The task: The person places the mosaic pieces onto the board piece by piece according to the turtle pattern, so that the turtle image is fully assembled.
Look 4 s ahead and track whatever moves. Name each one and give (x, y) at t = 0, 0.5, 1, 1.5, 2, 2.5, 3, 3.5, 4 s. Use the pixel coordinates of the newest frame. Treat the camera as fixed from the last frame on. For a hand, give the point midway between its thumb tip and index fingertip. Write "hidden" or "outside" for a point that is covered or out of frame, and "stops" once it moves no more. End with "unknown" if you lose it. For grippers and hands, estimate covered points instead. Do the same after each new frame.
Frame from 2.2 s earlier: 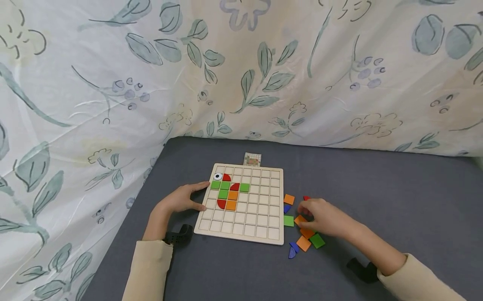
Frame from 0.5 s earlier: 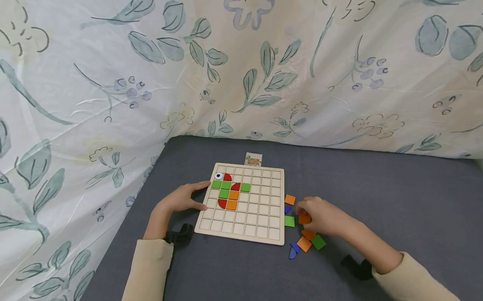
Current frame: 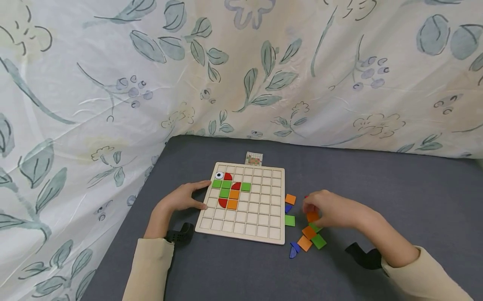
orange square tile: (312, 216) (306, 212) (290, 203) (273, 197) (249, 192) (243, 192) stops
right hand: (310, 222) (305, 216) (288, 206) (271, 201) (248, 195) (242, 195) stops

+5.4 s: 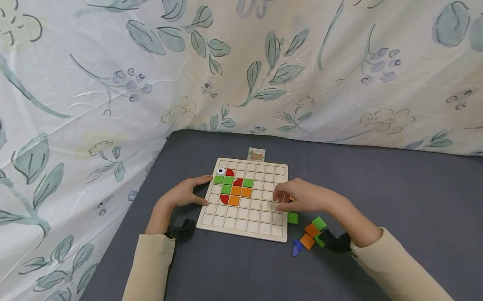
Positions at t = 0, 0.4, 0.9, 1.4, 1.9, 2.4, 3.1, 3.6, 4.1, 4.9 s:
green square tile: (319, 223) (319, 223) (319, 223) (320, 225) (320, 226) (321, 227) (321, 226) (320, 225) (323, 224) (332, 221)
right hand: (278, 208) (302, 219) (321, 227) (325, 229) (323, 232) (321, 234) (320, 232) (320, 229) (321, 230) (328, 226)

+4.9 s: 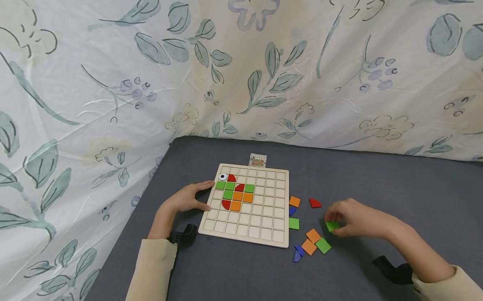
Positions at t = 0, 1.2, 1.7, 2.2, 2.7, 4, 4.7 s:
green square tile: (333, 226) (267, 209) (249, 204) stops
right hand: (329, 231) (267, 212) (247, 206) (243, 208) (243, 209) (288, 210) (293, 216)

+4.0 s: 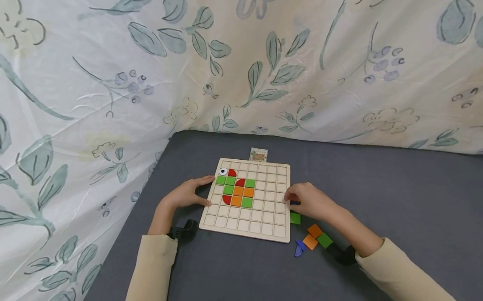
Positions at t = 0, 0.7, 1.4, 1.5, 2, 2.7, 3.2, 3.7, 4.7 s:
blue semicircle tile: hidden (294, 207) (297, 207) (297, 206) (282, 199) (236, 204) (230, 210) (231, 212) (233, 215)
right hand: (289, 206) (294, 212) (299, 209) (300, 208) (284, 202) (238, 208) (231, 214) (231, 215) (276, 204)

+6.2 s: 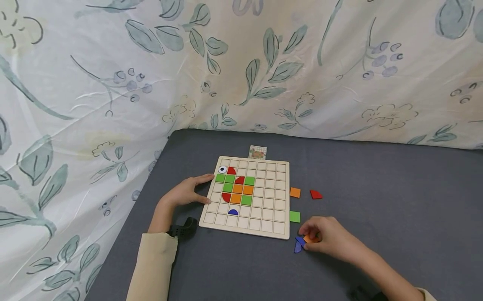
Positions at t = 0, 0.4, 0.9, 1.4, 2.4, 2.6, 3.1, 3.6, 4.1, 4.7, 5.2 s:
blue semicircle tile: (300, 241) (298, 238) (299, 239) (297, 239) (297, 211) (283, 209) (256, 210) (255, 215) stops
right hand: (303, 243) (301, 242) (301, 243) (299, 242) (297, 215) (284, 213) (257, 215) (255, 218) (274, 203) (303, 192) (297, 195)

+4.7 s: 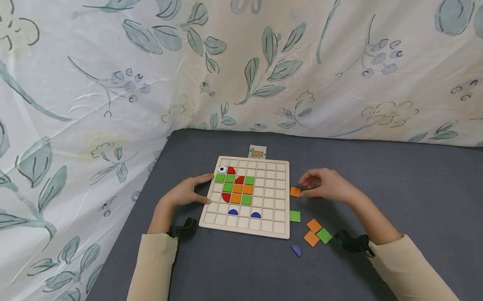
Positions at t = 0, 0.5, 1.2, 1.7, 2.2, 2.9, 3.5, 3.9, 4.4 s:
orange square tile: (295, 192) (295, 191) (296, 184) (269, 180) (259, 180) stops
right hand: (302, 191) (297, 194) (297, 187) (272, 183) (261, 182) (261, 180) (289, 192) (294, 209) (294, 219)

